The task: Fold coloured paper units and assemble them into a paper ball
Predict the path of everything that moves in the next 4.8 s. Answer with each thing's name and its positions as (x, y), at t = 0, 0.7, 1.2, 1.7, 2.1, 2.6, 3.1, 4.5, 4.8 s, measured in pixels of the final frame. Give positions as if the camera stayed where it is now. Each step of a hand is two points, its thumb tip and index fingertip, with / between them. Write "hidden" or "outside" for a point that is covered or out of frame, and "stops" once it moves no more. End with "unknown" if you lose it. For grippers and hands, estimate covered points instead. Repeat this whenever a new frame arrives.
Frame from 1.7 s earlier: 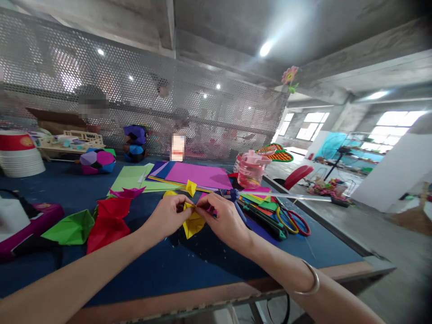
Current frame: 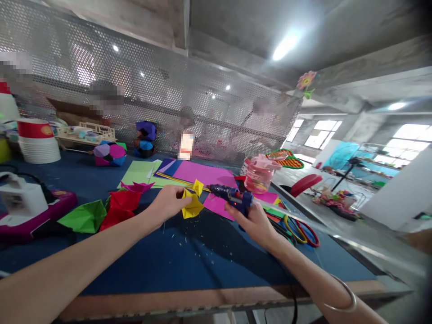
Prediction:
blue hot glue gun: (234, 196) (226, 213) (227, 213) (227, 211) (228, 212) (228, 213) (227, 215) (241, 201) (242, 200)
right hand: (227, 205)/(228, 211) (222, 219)/(225, 221) (222, 219)/(224, 219) (223, 219)/(226, 217) (224, 218)/(227, 219) (223, 220)/(228, 221) (222, 221)/(227, 223) (241, 215)/(248, 215) (252, 239)/(246, 240)

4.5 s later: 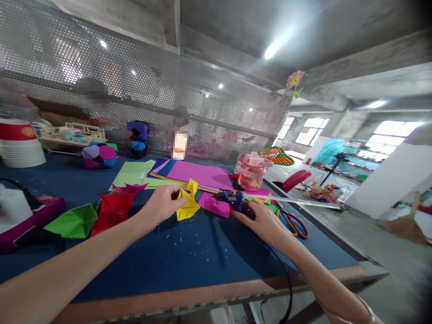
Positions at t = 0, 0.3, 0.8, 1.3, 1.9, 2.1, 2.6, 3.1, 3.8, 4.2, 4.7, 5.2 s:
yellow folded paper unit: (187, 206) (189, 211) (193, 218) (192, 224) (191, 226) (192, 226) (192, 221) (195, 221) (191, 205) (201, 208) (198, 210) (198, 218)
left hand: (190, 199)/(189, 200) (195, 203)/(195, 205) (199, 209)/(198, 212) (198, 214)/(200, 218) (193, 214)/(198, 217) (192, 217)/(197, 219) (191, 210)/(196, 211) (195, 211)/(200, 211) (192, 198)/(193, 195) (201, 205)/(202, 200) (195, 201)/(197, 204) (195, 209)/(197, 212)
right hand: (235, 212)/(241, 212) (244, 234)/(239, 236) (201, 205)/(202, 210) (200, 216)/(203, 218) (199, 216)/(201, 221) (200, 217)/(201, 221) (203, 212)/(199, 216) (202, 214)/(202, 217) (201, 203)/(199, 216) (209, 206)/(206, 215) (205, 208)/(206, 218) (202, 208)/(201, 205)

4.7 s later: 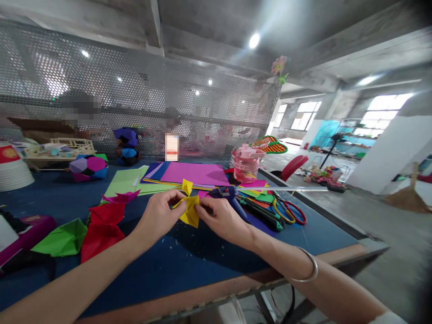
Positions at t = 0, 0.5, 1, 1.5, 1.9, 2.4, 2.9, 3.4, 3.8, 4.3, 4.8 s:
yellow folded paper unit: (190, 211) (191, 218) (194, 224) (193, 224) (196, 221) (192, 211) (195, 205) (189, 207) (190, 210) (193, 209) (191, 214)
left hand: (186, 202)/(188, 204) (187, 210)/(190, 213) (188, 214)/(192, 215) (190, 215)/(191, 216) (190, 220)/(200, 210) (189, 209)/(197, 200) (195, 208)/(198, 199) (182, 204)/(181, 215) (181, 207)/(176, 219) (188, 210)/(186, 217) (197, 207)/(193, 213)
right hand: (198, 207)/(199, 218) (193, 208)/(192, 205) (197, 211)/(193, 209) (197, 214)/(194, 212) (199, 211)/(195, 207) (200, 201)/(197, 195) (202, 206)/(202, 212) (198, 208)/(202, 215) (198, 200)/(197, 212) (191, 215)/(192, 212) (197, 206)/(194, 212)

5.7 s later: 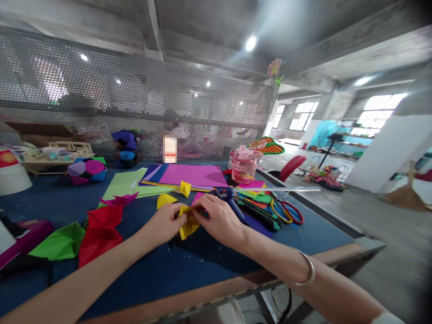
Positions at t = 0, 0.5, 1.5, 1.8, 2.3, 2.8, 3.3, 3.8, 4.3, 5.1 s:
yellow folded paper unit: (188, 221) (188, 217) (181, 208) (180, 207) (181, 207) (180, 208) (180, 208) (181, 207) (179, 208) (176, 208)
blue hot glue gun: (225, 193) (225, 193) (225, 193) (225, 193) (225, 193) (225, 193) (225, 193) (225, 193) (222, 195) (199, 210)
left hand: (193, 216)/(192, 220) (195, 211)/(191, 214) (191, 203)/(187, 204) (189, 203)/(186, 203) (190, 204)/(186, 205) (189, 204)/(185, 203) (189, 203)/(185, 204) (185, 204)/(185, 206) (187, 205)/(184, 207) (177, 206)/(178, 207)
right hand: (195, 211)/(193, 211) (201, 199)/(195, 202) (209, 212)/(194, 212) (203, 207)/(191, 199) (202, 197)/(195, 194) (199, 203)/(196, 190) (204, 206)/(200, 204) (235, 213)/(230, 211) (217, 202)/(222, 205) (201, 215)/(205, 214)

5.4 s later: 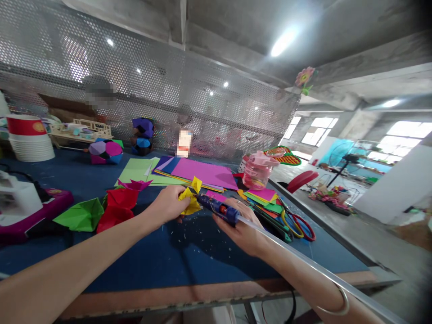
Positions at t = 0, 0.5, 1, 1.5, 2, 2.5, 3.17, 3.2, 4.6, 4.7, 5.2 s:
yellow folded paper unit: (190, 202) (191, 203) (191, 203) (189, 201) (190, 202) (190, 201) (192, 200) (192, 200) (199, 213) stops
blue hot glue gun: (220, 209) (220, 209) (220, 209) (220, 209) (220, 210) (220, 209) (239, 197) stops
left hand: (193, 202)/(192, 202) (193, 203)/(193, 204) (193, 201)/(193, 203) (189, 197)/(187, 202) (192, 198)/(191, 203) (191, 196)/(188, 201) (197, 199)/(195, 199) (197, 199)/(196, 199) (210, 212)/(206, 214) (210, 214)/(204, 215) (205, 213)/(201, 214)
right hand: (216, 214)/(217, 212) (216, 214)/(220, 215) (216, 215)/(220, 216) (216, 214)/(220, 216) (217, 216)/(219, 216) (217, 215)/(221, 216) (231, 204)/(237, 211) (232, 205)/(238, 211) (207, 207)/(209, 210) (207, 207)/(208, 210) (201, 208)/(205, 210)

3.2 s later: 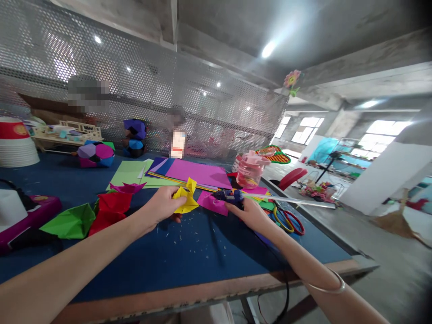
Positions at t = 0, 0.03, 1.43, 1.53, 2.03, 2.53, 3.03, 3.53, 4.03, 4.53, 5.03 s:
yellow folded paper unit: (186, 201) (186, 200) (193, 214) (193, 214) (192, 214) (191, 214) (189, 209) (188, 205) (188, 205) (187, 204) (191, 215)
left hand: (192, 199)/(190, 200) (192, 200)/(190, 200) (205, 212)/(201, 214) (204, 214)/(199, 215) (200, 213)/(196, 214) (200, 213)/(195, 214) (196, 206)/(191, 211) (195, 202)/(192, 204) (196, 202)/(193, 205) (196, 201)/(192, 204) (192, 209)/(187, 216)
right hand: (225, 203)/(232, 210) (226, 204)/(232, 209) (201, 207)/(204, 210) (201, 207)/(203, 210) (196, 208)/(200, 210) (198, 207)/(197, 210) (202, 196)/(199, 208) (219, 209)/(214, 211) (199, 201)/(196, 203) (211, 191)/(215, 207) (197, 211)/(197, 210)

